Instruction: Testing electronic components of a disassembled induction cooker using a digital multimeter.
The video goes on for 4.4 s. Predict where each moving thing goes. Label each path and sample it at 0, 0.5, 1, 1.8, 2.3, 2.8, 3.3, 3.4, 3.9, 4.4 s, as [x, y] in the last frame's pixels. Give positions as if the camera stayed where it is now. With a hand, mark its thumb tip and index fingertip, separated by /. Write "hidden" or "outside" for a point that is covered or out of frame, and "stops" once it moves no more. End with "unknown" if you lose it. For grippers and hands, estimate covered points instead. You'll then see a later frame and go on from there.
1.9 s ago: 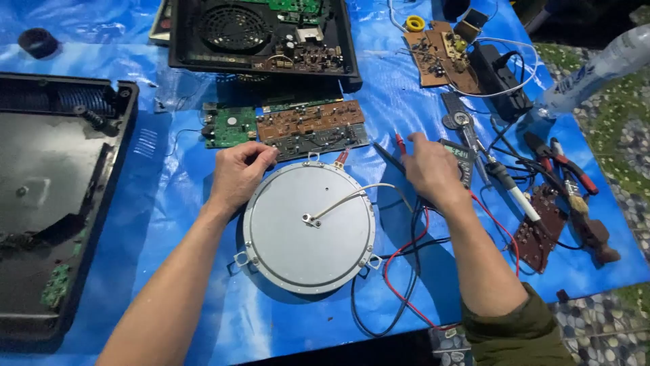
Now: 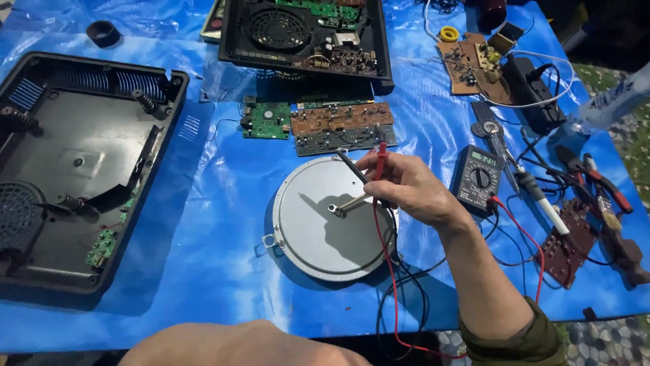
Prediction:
red multimeter probe: [381, 163] [380, 162] [389, 158] [381, 165] [413, 164] [405, 143] [393, 159] [390, 164] [379, 166] [379, 169]
black multimeter probe: [354, 170] [352, 168] [361, 164] [344, 184] [293, 171] [300, 172] [302, 174] [302, 172] [299, 169] [298, 167]
right hand: [364, 189]/[358, 165] [363, 187]/[356, 164] [372, 187]/[366, 161] [371, 169]/[369, 162] [408, 143]/[405, 121] [401, 139]/[383, 131] [379, 149]/[362, 153] [373, 152]/[359, 154] [365, 167]/[360, 154] [362, 166]/[357, 156]

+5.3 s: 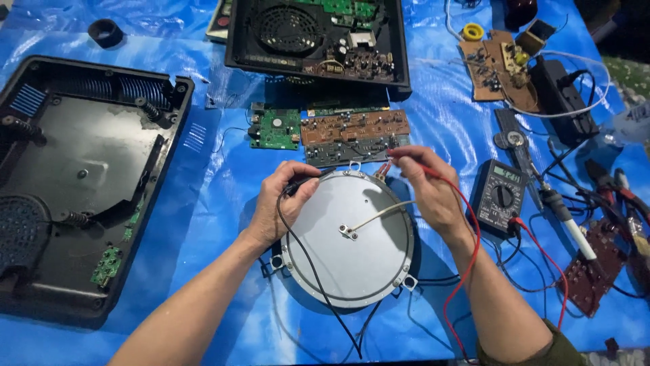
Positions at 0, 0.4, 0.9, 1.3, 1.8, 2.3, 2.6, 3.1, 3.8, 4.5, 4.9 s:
red multimeter probe: [419, 168] [421, 142] [423, 127] [426, 125] [426, 126] [403, 104] [404, 107] [414, 108] [406, 111] [421, 108] [406, 110]
black multimeter probe: [302, 181] [283, 145] [302, 124] [307, 125] [304, 125] [302, 123] [302, 121] [305, 122] [305, 125] [301, 116] [302, 118]
left hand: [317, 180]/[317, 172] [294, 137]/[296, 127] [312, 118]/[309, 105] [317, 122]/[315, 108] [314, 116]/[313, 107] [312, 116]/[310, 102] [315, 115]/[313, 102] [317, 114]/[315, 102] [320, 117]/[315, 101] [314, 103]/[310, 96] [321, 115]/[317, 111]
right hand: [399, 155]/[390, 148] [405, 135]/[406, 121] [409, 112]/[409, 106] [415, 109]/[409, 111] [413, 113]/[411, 112] [382, 111]/[390, 95] [381, 114]/[390, 103] [397, 107]/[400, 101] [387, 114]/[393, 98] [411, 93]/[401, 87] [394, 111]/[394, 98]

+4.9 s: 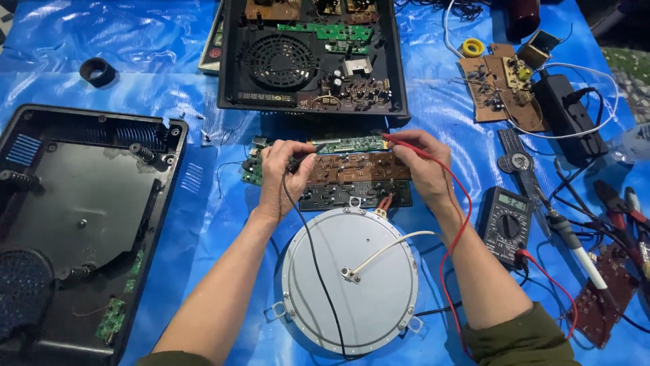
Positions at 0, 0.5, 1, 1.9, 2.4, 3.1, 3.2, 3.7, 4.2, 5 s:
red multimeter probe: [405, 145] [404, 151] [408, 142] [381, 138] [391, 139] [401, 139] [400, 140] [405, 142] [408, 141] [410, 137]
black multimeter probe: [298, 160] [296, 160] [303, 159] [307, 160] [307, 161] [306, 155] [306, 154] [300, 145] [297, 137] [299, 133]
left hand: [318, 156]/[313, 152] [312, 152]/[309, 153] [319, 153]/[314, 133] [324, 156]/[319, 138] [323, 157]/[315, 137] [319, 153]/[308, 136] [317, 152]/[306, 136] [315, 141]/[299, 137] [309, 134]/[293, 139] [312, 132]/[299, 148]
right hand: [392, 147]/[392, 134] [395, 146]/[392, 142] [396, 137]/[394, 125] [371, 133]/[368, 131] [376, 130]/[371, 126] [386, 130]/[383, 127] [388, 133]/[384, 132] [397, 135]/[393, 136] [399, 137]/[394, 138] [403, 134]/[393, 133]

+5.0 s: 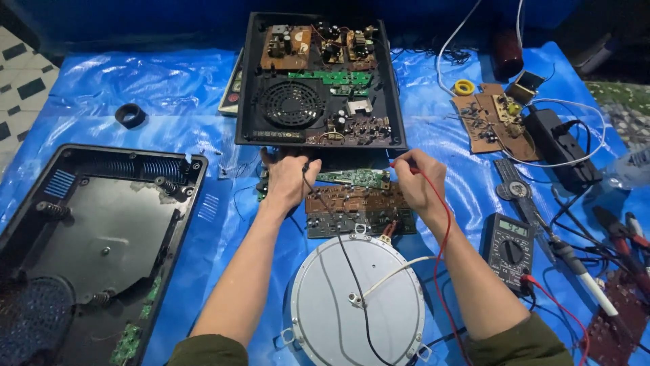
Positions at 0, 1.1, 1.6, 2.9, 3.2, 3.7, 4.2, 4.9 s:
red multimeter probe: [409, 168] [398, 175] [402, 168] [400, 183] [399, 185] [402, 184] stops
black multimeter probe: [307, 166] [313, 164] [305, 198] [304, 194] stops
left hand: [318, 164]/[306, 179] [327, 163]/[329, 155] [325, 197]/[326, 192] [323, 186]/[319, 190] [323, 187]/[319, 190] [321, 183]/[318, 187] [311, 179]/[309, 179] [311, 183]/[309, 184]
right hand: [402, 165]/[393, 164] [389, 160]/[386, 173] [383, 166]/[386, 165] [394, 181]/[392, 178] [394, 182]/[391, 180] [394, 180]/[391, 177] stops

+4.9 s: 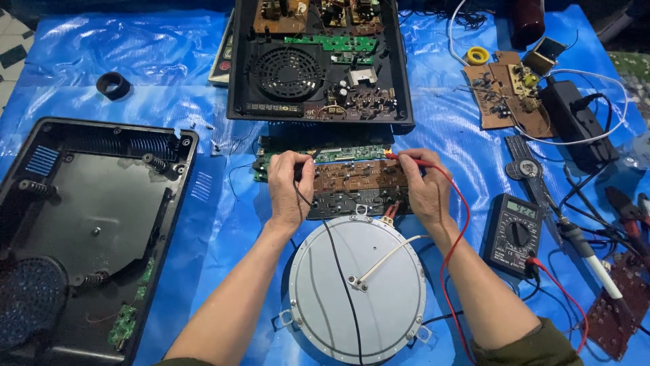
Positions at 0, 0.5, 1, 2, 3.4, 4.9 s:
left hand: [310, 162]/[308, 162] [309, 162]/[307, 162] [317, 167]/[315, 175] [315, 167]/[314, 175] [311, 170]/[315, 173] [318, 167]/[318, 165]
right hand: [402, 156]/[400, 154] [404, 156]/[402, 156] [420, 154]/[414, 165] [418, 153]/[410, 162] [410, 159]/[404, 173] [398, 156]/[390, 165]

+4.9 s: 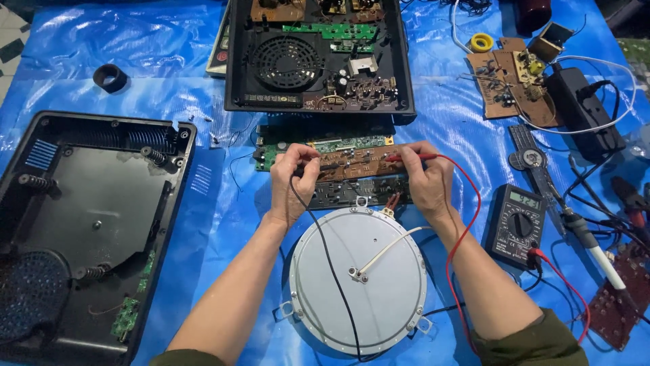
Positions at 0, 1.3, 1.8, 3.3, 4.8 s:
red multimeter probe: [409, 158] [404, 161] [400, 164] [394, 167] [393, 166]
left hand: [318, 159]/[318, 157] [331, 167]/[324, 165] stops
right hand: [398, 146]/[391, 155] [393, 155]/[388, 152] [389, 160]/[386, 157] [382, 163]/[378, 161] [380, 163]/[378, 159]

